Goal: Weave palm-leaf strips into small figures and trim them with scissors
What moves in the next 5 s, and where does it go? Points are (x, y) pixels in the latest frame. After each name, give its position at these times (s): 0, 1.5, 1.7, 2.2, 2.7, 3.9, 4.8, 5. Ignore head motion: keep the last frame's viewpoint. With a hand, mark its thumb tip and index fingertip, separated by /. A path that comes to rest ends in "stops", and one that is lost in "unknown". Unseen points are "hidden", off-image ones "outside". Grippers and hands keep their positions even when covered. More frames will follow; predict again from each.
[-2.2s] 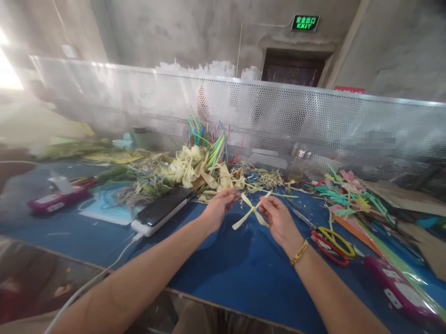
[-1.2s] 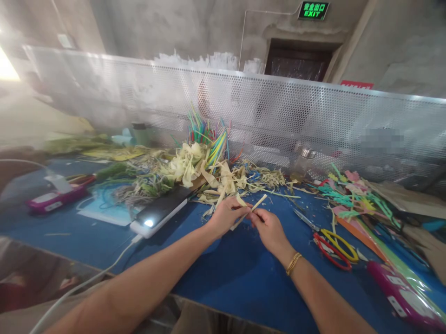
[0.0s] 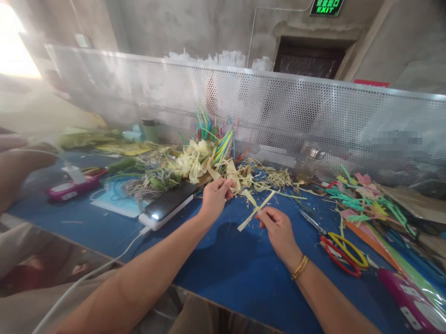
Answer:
pale woven palm-leaf cross: (257, 209) (252, 211) (250, 215) (258, 205) (261, 204) (258, 200) (253, 207) (251, 207)
left hand: (234, 181)/(236, 190) (243, 197)/(242, 203) (230, 187)/(231, 193) (259, 217)/(259, 206) (258, 207)/(261, 200) (258, 209)/(263, 197) (259, 210)/(253, 210) (258, 210)/(252, 210)
right hand: (259, 213)/(256, 223) (254, 215)/(252, 224) (253, 217)/(251, 228) (262, 210)/(260, 223) (266, 207)/(263, 209) (264, 207)/(261, 211) (263, 207)/(265, 215) (264, 207)/(266, 217)

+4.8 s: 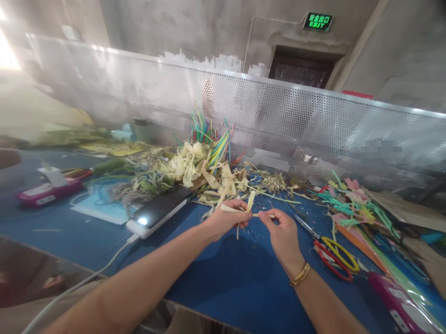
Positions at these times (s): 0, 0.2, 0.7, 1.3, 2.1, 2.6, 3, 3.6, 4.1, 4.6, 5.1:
pale woven palm-leaf cross: (249, 212) (247, 212) (252, 206) (246, 200) (251, 209) (252, 209) (253, 209) (255, 212) (254, 212) stops
left hand: (256, 216)/(249, 215) (254, 216)/(248, 215) (251, 216)/(255, 203) (248, 199)/(246, 205) (253, 208)/(250, 208) (252, 208)/(249, 207) (254, 207)/(251, 207) (255, 209)/(257, 208) (258, 217)/(255, 207) (255, 216)/(254, 210) (255, 214)/(251, 208)
right hand: (260, 212)/(261, 221) (260, 212)/(262, 222) (267, 208)/(270, 220) (258, 216)/(257, 212) (255, 218)/(252, 213) (259, 217)/(252, 212) (260, 214)/(258, 216) (259, 216)/(262, 215) (259, 216)/(261, 215) (258, 216)/(256, 216) (255, 217)/(253, 218)

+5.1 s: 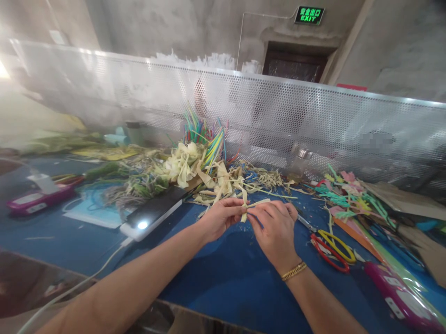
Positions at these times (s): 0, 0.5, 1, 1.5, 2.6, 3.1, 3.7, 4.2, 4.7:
left hand: (249, 210)/(246, 205) (251, 214)/(250, 205) (247, 219)/(249, 201) (247, 219)/(248, 203) (249, 206)/(244, 204) (247, 206)/(242, 203) (249, 211)/(249, 209) stops

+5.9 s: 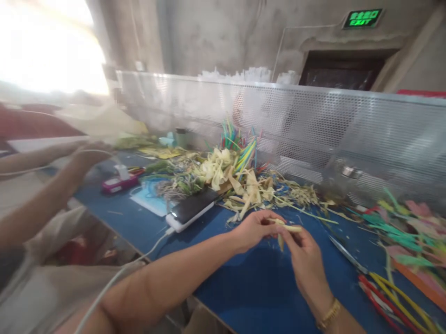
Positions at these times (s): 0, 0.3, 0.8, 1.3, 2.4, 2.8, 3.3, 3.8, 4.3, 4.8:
pale woven palm-leaf cross: (284, 228) (276, 225) (276, 227) (277, 227) (273, 222) (276, 219) (276, 218) (275, 220) (277, 220) (281, 224)
left hand: (287, 230)/(283, 225) (283, 229)/(279, 225) (283, 227)/(278, 221) (287, 233)/(281, 225) (279, 221)/(274, 216) (280, 222)/(274, 215) (279, 220)/(272, 213) (280, 221)/(275, 218) (282, 222)/(277, 218) (283, 226)/(280, 224)
right hand: (280, 229)/(279, 227) (284, 233)/(284, 227) (281, 232)/(281, 236) (281, 231)/(280, 236) (280, 234)/(275, 228) (278, 229)/(280, 229) (284, 229)/(281, 235) (280, 231)/(275, 229) (283, 227)/(279, 229) (284, 229)/(284, 240)

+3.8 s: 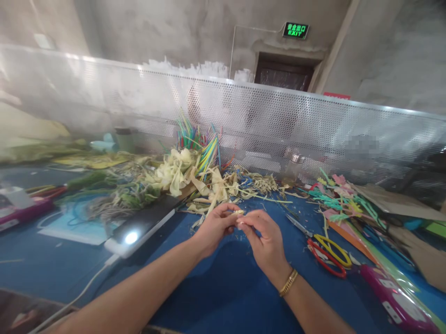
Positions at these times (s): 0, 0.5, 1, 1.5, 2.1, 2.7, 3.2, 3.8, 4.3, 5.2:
pale woven palm-leaf cross: (238, 214) (241, 214) (245, 217) (245, 220) (246, 221) (249, 233) (246, 233) (240, 218) (238, 215) (240, 229)
left hand: (243, 214)/(240, 212) (245, 215)/(241, 212) (246, 219)/(244, 217) (247, 221)/(246, 221) (246, 220)/(246, 221) (249, 230)/(248, 230) (252, 231)/(248, 235) (248, 224)/(244, 220) (242, 218)/(237, 215) (250, 223)/(246, 228)
right hand: (243, 224)/(238, 223) (246, 219)/(244, 222) (248, 220)/(249, 231) (250, 220)/(251, 229) (250, 216)/(255, 211) (250, 215)/(254, 222) (250, 215)/(250, 225) (248, 218)/(248, 223) (253, 214)/(253, 220) (246, 219)/(248, 220)

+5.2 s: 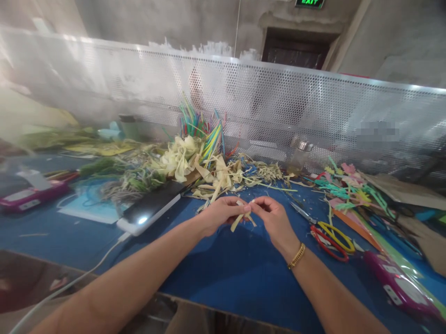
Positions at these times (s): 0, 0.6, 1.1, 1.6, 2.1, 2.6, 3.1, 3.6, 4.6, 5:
pale woven palm-leaf cross: (243, 214) (248, 206) (243, 204) (241, 204) (245, 212) (248, 203) (244, 209) (241, 205) (247, 198) (247, 207)
left hand: (253, 208)/(249, 213) (254, 214)/(251, 206) (252, 207)/(249, 206) (248, 207)/(245, 202) (250, 211)/(247, 208) (251, 207)/(252, 204) (253, 208)/(250, 208) (250, 209)/(249, 204) (244, 201)/(242, 196) (248, 206)/(244, 207)
right hand: (249, 205)/(251, 206) (263, 194)/(262, 194) (249, 207)/(248, 211) (252, 206)/(254, 213) (255, 201)/(254, 198) (255, 201)/(256, 202) (251, 204)/(251, 207) (249, 204)/(251, 213) (256, 200)/(257, 207) (252, 204)/(248, 198)

